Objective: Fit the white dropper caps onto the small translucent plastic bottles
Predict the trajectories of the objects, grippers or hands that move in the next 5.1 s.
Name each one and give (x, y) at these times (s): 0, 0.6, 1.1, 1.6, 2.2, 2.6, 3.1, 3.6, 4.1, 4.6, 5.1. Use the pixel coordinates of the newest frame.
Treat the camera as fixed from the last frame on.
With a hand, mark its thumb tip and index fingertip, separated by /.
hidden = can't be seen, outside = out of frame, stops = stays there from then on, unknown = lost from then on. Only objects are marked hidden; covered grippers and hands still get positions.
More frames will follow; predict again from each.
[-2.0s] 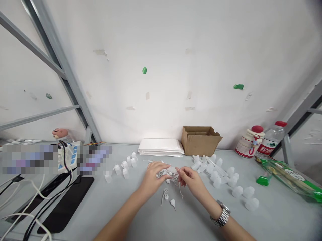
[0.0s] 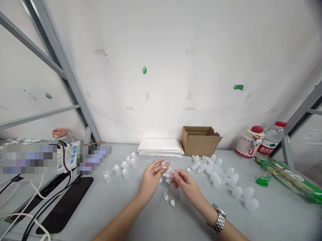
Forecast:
small translucent plastic bottle: (172, 174) (176, 168) (174, 172) (173, 176) stops
left hand: (167, 167)/(165, 160) (164, 164)/(167, 163) (157, 161)/(160, 160) (160, 162)/(164, 164) (160, 162)/(166, 166) (163, 164)/(166, 167) (165, 167)/(168, 167) (162, 162)/(167, 165) (165, 165)/(168, 165) (163, 165)/(167, 165) (166, 169)/(167, 166)
right hand: (174, 172)/(171, 178) (177, 169)/(175, 172) (175, 175)/(174, 174) (174, 182)/(173, 178) (174, 182)/(173, 177) (174, 181)/(173, 177) (175, 177)/(174, 177) (174, 175)/(173, 181) (173, 176)/(173, 183) (174, 177)/(171, 181) (173, 177)/(171, 181)

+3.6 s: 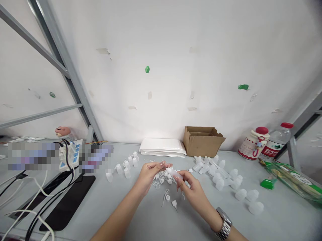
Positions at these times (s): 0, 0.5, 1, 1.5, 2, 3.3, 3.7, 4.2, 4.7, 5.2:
small translucent plastic bottle: (176, 175) (175, 175) (175, 176) (175, 176) (171, 176) (141, 157) stops
white dropper cap: (170, 171) (169, 171) (170, 171) (170, 171) (167, 170) (140, 152) stops
white dropper cap: (168, 197) (168, 197) (168, 197) (168, 197) (168, 197) (168, 197) (168, 197) (168, 197) (168, 197) (167, 185)
left hand: (164, 162)/(170, 166) (167, 165)/(171, 166) (165, 166)/(169, 165) (168, 170)/(170, 167) (164, 167)/(168, 163) (174, 189)/(179, 174) (163, 175)/(164, 162) (162, 166)/(163, 159) (173, 181)/(172, 178) (171, 192)/(170, 188)
right hand: (176, 176)/(175, 182) (176, 177)/(175, 183) (176, 178)/(173, 181) (176, 178)/(174, 181) (172, 179)/(173, 178) (140, 160)/(144, 161) (158, 159)/(156, 154) (209, 160)/(209, 161) (209, 167)/(204, 170) (203, 170)/(199, 172)

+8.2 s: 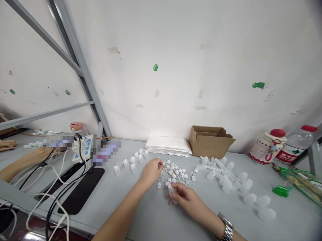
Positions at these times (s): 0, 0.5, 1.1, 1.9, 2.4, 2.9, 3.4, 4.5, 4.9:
small translucent plastic bottle: (171, 190) (172, 187) (181, 175) stops
white dropper cap: (164, 165) (165, 161) (173, 168) (174, 169) (176, 169) (177, 170) stops
left hand: (163, 166)/(164, 166) (166, 159)/(163, 161) (172, 165)/(170, 162) (176, 167)/(174, 167) (175, 167)/(177, 164) (177, 170)/(179, 166) (178, 173)/(186, 173) stops
right hand: (170, 193)/(168, 189) (172, 189)/(167, 186) (180, 177)/(177, 173) (177, 179)/(175, 177) (178, 178)/(176, 177) (179, 179)/(177, 175) (178, 180)/(177, 180) (181, 178)/(178, 182) (181, 179)/(178, 178)

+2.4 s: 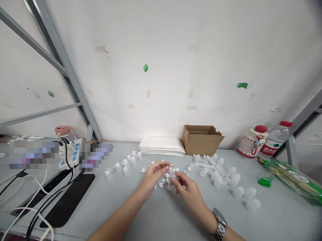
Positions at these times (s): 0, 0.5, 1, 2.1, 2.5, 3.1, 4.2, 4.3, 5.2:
small translucent plastic bottle: (172, 175) (172, 175) (172, 175) (173, 174) (173, 175) (173, 174) (173, 175) (173, 175) (176, 183)
white dropper cap: (169, 169) (170, 170) (171, 170) (171, 168) (172, 169) (171, 169) (171, 170) (171, 170) (173, 173)
left hand: (168, 167)/(170, 164) (169, 170)/(172, 166) (171, 173)/(178, 172) (171, 173)/(179, 170) (169, 173)/(179, 169) (170, 177)/(181, 172) (170, 173)/(176, 171) (170, 172)/(177, 171) (171, 177)/(181, 175)
right hand: (171, 178)/(170, 176) (171, 179)/(170, 175) (171, 179)/(170, 180) (173, 177)/(171, 182) (173, 179)/(171, 178) (173, 178)/(171, 181) (172, 178)/(171, 180) (172, 179)/(171, 182) (178, 187)/(173, 189)

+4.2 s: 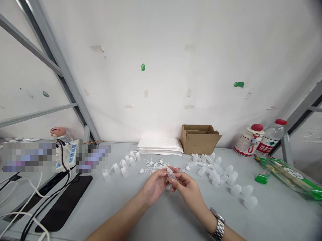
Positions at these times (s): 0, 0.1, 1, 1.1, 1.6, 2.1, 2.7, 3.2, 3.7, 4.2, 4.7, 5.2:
small translucent plastic bottle: (172, 175) (171, 175) (174, 182) (174, 183) (175, 184) (174, 185) (171, 184) (174, 175) (176, 180) stops
left hand: (168, 173)/(175, 171) (168, 172)/(175, 171) (169, 176)/(179, 174) (170, 177)/(181, 175) (171, 179)/(179, 175) (168, 178)/(180, 178) (169, 173)/(178, 176) (162, 164)/(175, 164) (172, 173)/(174, 171) (171, 177)/(177, 168) (171, 175)/(178, 168) (171, 172)/(178, 171)
right hand: (170, 178)/(169, 179) (171, 179)/(169, 181) (176, 187)/(172, 189) (177, 188)/(172, 190) (179, 186)/(173, 189) (175, 186)/(174, 193) (174, 182)/(170, 192) (172, 178)/(174, 176) (173, 180)/(175, 181) (176, 180)/(176, 177) stops

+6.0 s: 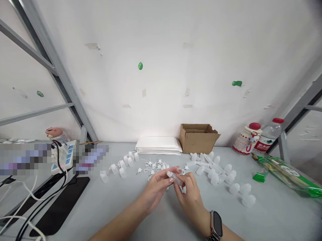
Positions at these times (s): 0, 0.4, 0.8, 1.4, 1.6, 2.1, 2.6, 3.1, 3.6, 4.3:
small translucent plastic bottle: (176, 179) (170, 177) (171, 179) (171, 180) (170, 180) (174, 172) (172, 177) stops
white dropper cap: (170, 174) (168, 173) (168, 174) (169, 173) (169, 173) (173, 165) (169, 171) stops
left hand: (173, 180)/(177, 169) (172, 177)/(175, 167) (169, 178)/(176, 168) (168, 177)/(176, 167) (167, 176)/(177, 167) (167, 174)/(173, 161) (169, 173)/(174, 166) (168, 174)/(176, 171) (166, 173)/(174, 169) (164, 174)/(170, 167)
right hand: (178, 182)/(174, 177) (168, 182)/(166, 179) (169, 182)/(170, 183) (165, 183)/(169, 186) (165, 186)/(169, 186) (171, 179)/(173, 182) (168, 180)/(172, 184) (166, 182)/(171, 186) (167, 185)/(170, 187) (168, 185)/(171, 190)

